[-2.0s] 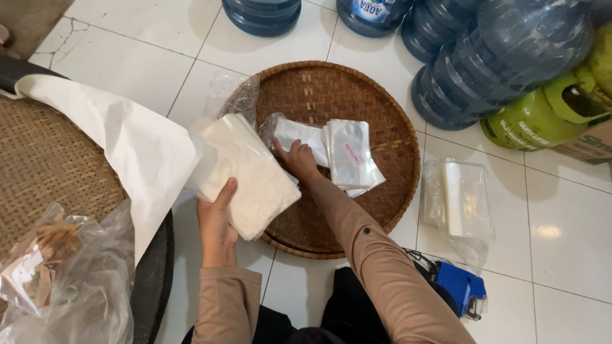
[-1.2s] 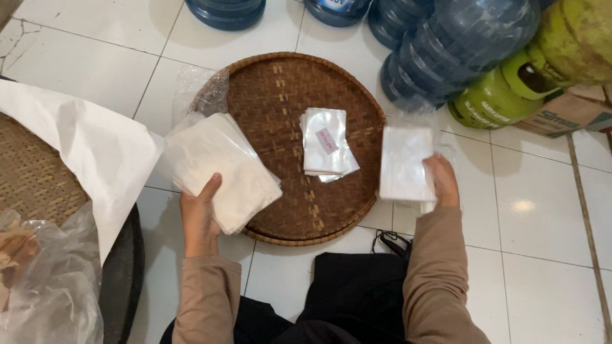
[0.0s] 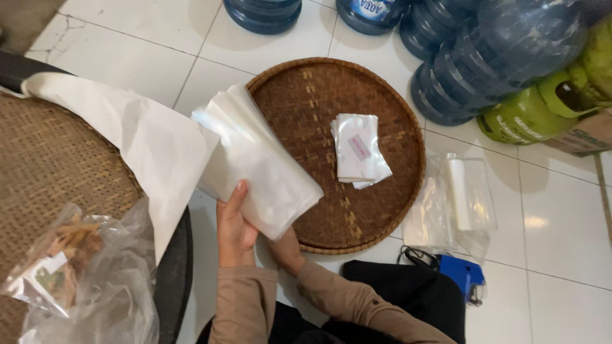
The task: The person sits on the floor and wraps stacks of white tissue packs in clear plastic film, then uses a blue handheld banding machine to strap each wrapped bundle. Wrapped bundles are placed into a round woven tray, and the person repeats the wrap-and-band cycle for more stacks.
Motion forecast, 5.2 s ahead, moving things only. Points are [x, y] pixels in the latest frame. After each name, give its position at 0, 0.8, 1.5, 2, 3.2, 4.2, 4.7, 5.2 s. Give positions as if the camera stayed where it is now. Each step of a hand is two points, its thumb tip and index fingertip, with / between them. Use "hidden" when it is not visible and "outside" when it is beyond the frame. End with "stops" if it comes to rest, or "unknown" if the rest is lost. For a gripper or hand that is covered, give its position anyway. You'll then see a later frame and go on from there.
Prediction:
thick stack of clear plastic bags: [258, 164] [294, 251] [308, 233] [303, 235] [302, 241] [302, 241] [300, 232] [292, 220]
crumpled clear plastic wrapper: [216, 122] [190, 170] stops
round woven tray: [330, 155] [337, 117] stops
blue handheld label gun: [461, 277] [461, 277] [469, 273] [481, 282] [528, 267] [402, 276] [387, 214] [376, 211]
left hand: [243, 186]/[236, 167] [290, 246]/[286, 231] [299, 231]/[283, 195] [291, 227]/[274, 213] [405, 272]/[401, 231] [334, 235]/[352, 209] [332, 244]/[296, 217] [302, 241]/[282, 199]
right hand: [262, 226]/[259, 211] [402, 211]/[404, 204] [416, 253]/[416, 239] [445, 290]/[479, 292] [465, 288]/[488, 280] [386, 313]/[393, 261] [368, 233]/[362, 228] [362, 234]/[354, 226]

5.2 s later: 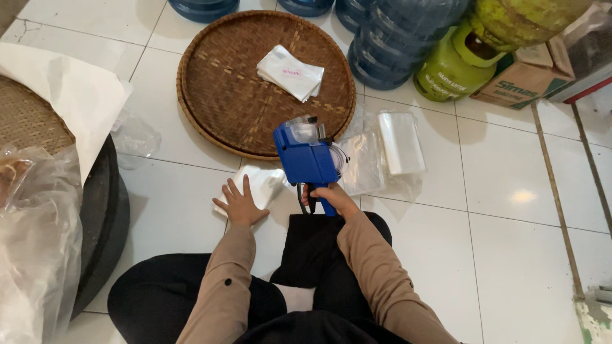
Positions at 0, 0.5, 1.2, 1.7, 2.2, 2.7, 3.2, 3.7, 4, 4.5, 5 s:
thick stack of clear plastic bags: [251, 191] [234, 191] [235, 190] [246, 191] stops
blue handheld label gun: [307, 159] [304, 161] [320, 158] [298, 171] [295, 175] [279, 186] [260, 190] [292, 195] [323, 165] [340, 165] [287, 186]
single clear plastic bag: hidden hidden hidden hidden hidden hidden hidden [247, 189] [251, 189] [265, 123] [266, 114]
left hand: [267, 214]/[243, 175] [270, 195]/[253, 159] [281, 168]/[272, 149] [267, 211]/[240, 167] [263, 203]/[240, 159] [234, 189]/[220, 174] [237, 190]/[229, 177] [236, 190]/[223, 177] [234, 184]/[232, 183] [256, 119]/[253, 122] [237, 195]/[227, 171]
right hand: [313, 194]/[305, 188] [311, 195]/[305, 189] [320, 193]/[316, 188] [305, 201]/[303, 195] [303, 204]/[302, 198] [287, 215]/[292, 218] [266, 217]/[277, 223] [298, 216]/[302, 224] [322, 186]/[315, 192] [334, 184]/[326, 189] [293, 214]/[299, 217]

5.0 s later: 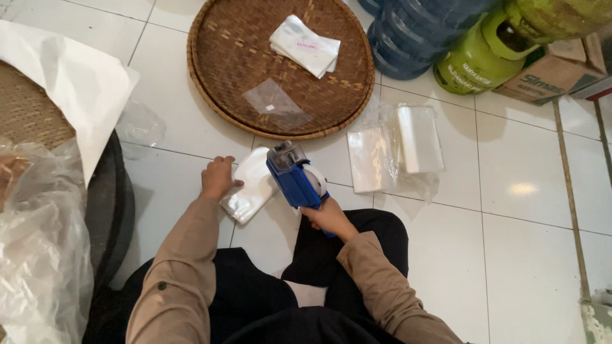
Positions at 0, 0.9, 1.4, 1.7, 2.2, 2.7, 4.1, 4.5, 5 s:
blue handheld label gun: [296, 179] [294, 196] [334, 165] [339, 163] [283, 183] [286, 192] [300, 176] [290, 181] [270, 181]
single clear plastic bag: hidden [257, 181] [267, 145] [259, 113] [272, 99] [272, 99] hidden hidden hidden
left hand: [243, 185]/[232, 159] [241, 185]/[238, 163] [244, 146]/[247, 149] [248, 111]/[250, 115] [245, 184]/[235, 165] [245, 183]/[236, 164] [245, 188]/[236, 164] [241, 185]/[240, 160] [237, 182]/[240, 168]
right hand: [302, 208]/[307, 210] [301, 223]/[307, 227] [332, 188]/[324, 195] [334, 187]/[325, 192] [292, 212]/[303, 216] [298, 220]/[310, 221] [306, 204]/[310, 208] [296, 212]/[305, 215] [278, 208]/[289, 206]

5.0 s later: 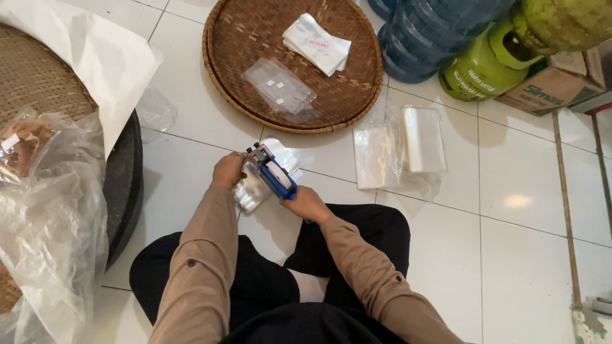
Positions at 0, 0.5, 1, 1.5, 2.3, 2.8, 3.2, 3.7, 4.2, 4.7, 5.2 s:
blue handheld label gun: [274, 174] [332, 165] [343, 161] [324, 168] [292, 189] [338, 161] [338, 160] [278, 170] [316, 170] [339, 157] [333, 159]
single clear plastic bag: hidden [262, 168] [274, 106] [283, 87] [283, 87] [283, 87] hidden hidden hidden hidden hidden
single clear plastic bag: hidden hidden hidden hidden hidden [261, 167] [282, 106] [285, 96] [285, 96] hidden hidden
single clear plastic bag: hidden hidden hidden hidden hidden hidden hidden hidden [262, 170] [290, 115] [286, 92]
left hand: [242, 174]/[246, 160] [235, 158]/[237, 160] [261, 117]/[252, 116] [258, 153]/[251, 129] [249, 178]/[242, 155] [250, 141]/[251, 142] [269, 118]/[257, 103] [247, 177]/[242, 156] [237, 161]/[236, 159] [264, 119]/[265, 118] [255, 155]/[242, 133]
right hand: [281, 201]/[292, 200] [333, 190]/[326, 198] [342, 184]/[333, 190] [324, 194]/[322, 200] [303, 216]/[313, 220] [338, 185]/[331, 192] [336, 186]/[330, 193] [283, 198]/[294, 195] [321, 195]/[319, 204] [341, 182]/[332, 189] [334, 183]/[326, 191]

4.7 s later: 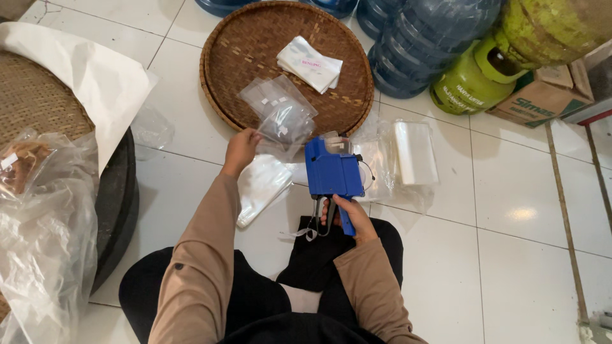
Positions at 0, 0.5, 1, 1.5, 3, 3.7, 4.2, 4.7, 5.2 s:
blue handheld label gun: [333, 171] [327, 173] [303, 184] [276, 189] [275, 188] [336, 179] [329, 179] [276, 191] [301, 214]
single clear plastic bag: [285, 132] [281, 110] [281, 110] [281, 110] hidden hidden hidden hidden hidden
single clear plastic bag: hidden hidden hidden hidden hidden [263, 183] [283, 106] stops
left hand: [260, 136]/[260, 135] [251, 171]/[239, 150] [242, 192]/[231, 176] [241, 191]/[232, 179] [242, 186]/[238, 172] [236, 171]/[239, 171] [256, 164]/[249, 138] [241, 183]/[232, 177] [243, 182]/[231, 175]
right hand: [336, 196]/[326, 203] [328, 197]/[321, 205] [304, 212]/[311, 219] [285, 218]/[297, 217] [281, 216]/[293, 211] [338, 200]/[330, 207] [330, 203]/[324, 211] [280, 220]/[290, 219] [307, 236]/[307, 243]

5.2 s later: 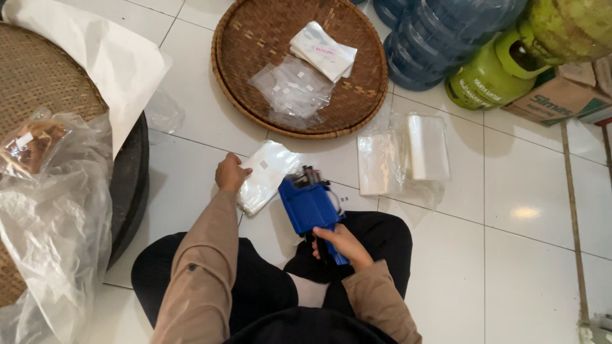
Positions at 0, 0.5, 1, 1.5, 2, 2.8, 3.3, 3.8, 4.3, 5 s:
blue handheld label gun: [309, 204] [339, 182] [316, 185] [285, 182] [340, 171] [323, 175] [287, 179] [343, 163] [348, 163] [282, 173]
single clear plastic bag: [267, 174] [292, 103] [301, 90] [301, 90] [301, 90] hidden hidden hidden hidden hidden
single clear plastic bag: hidden hidden hidden hidden [269, 172] [302, 89] [302, 89] [302, 89] hidden hidden
single clear plastic bag: hidden hidden hidden hidden hidden hidden hidden [273, 167] [294, 93] [297, 93]
left hand: [250, 169]/[239, 162] [271, 96]/[265, 99] [254, 168]/[251, 143] [255, 177]/[250, 161] [246, 154]/[251, 152] [266, 174]/[250, 156] [258, 176]/[238, 162] [256, 144]/[258, 146] [273, 100]/[259, 84] [253, 180]/[247, 157]
right hand: [314, 227]/[314, 234] [337, 207]/[327, 211] [317, 214]/[317, 220] [293, 210]/[303, 211] [341, 196]/[335, 202] [327, 204]/[325, 207] [292, 207]/[305, 206] [344, 188]/[337, 192] [346, 190]/[338, 193] [292, 202]/[301, 198]

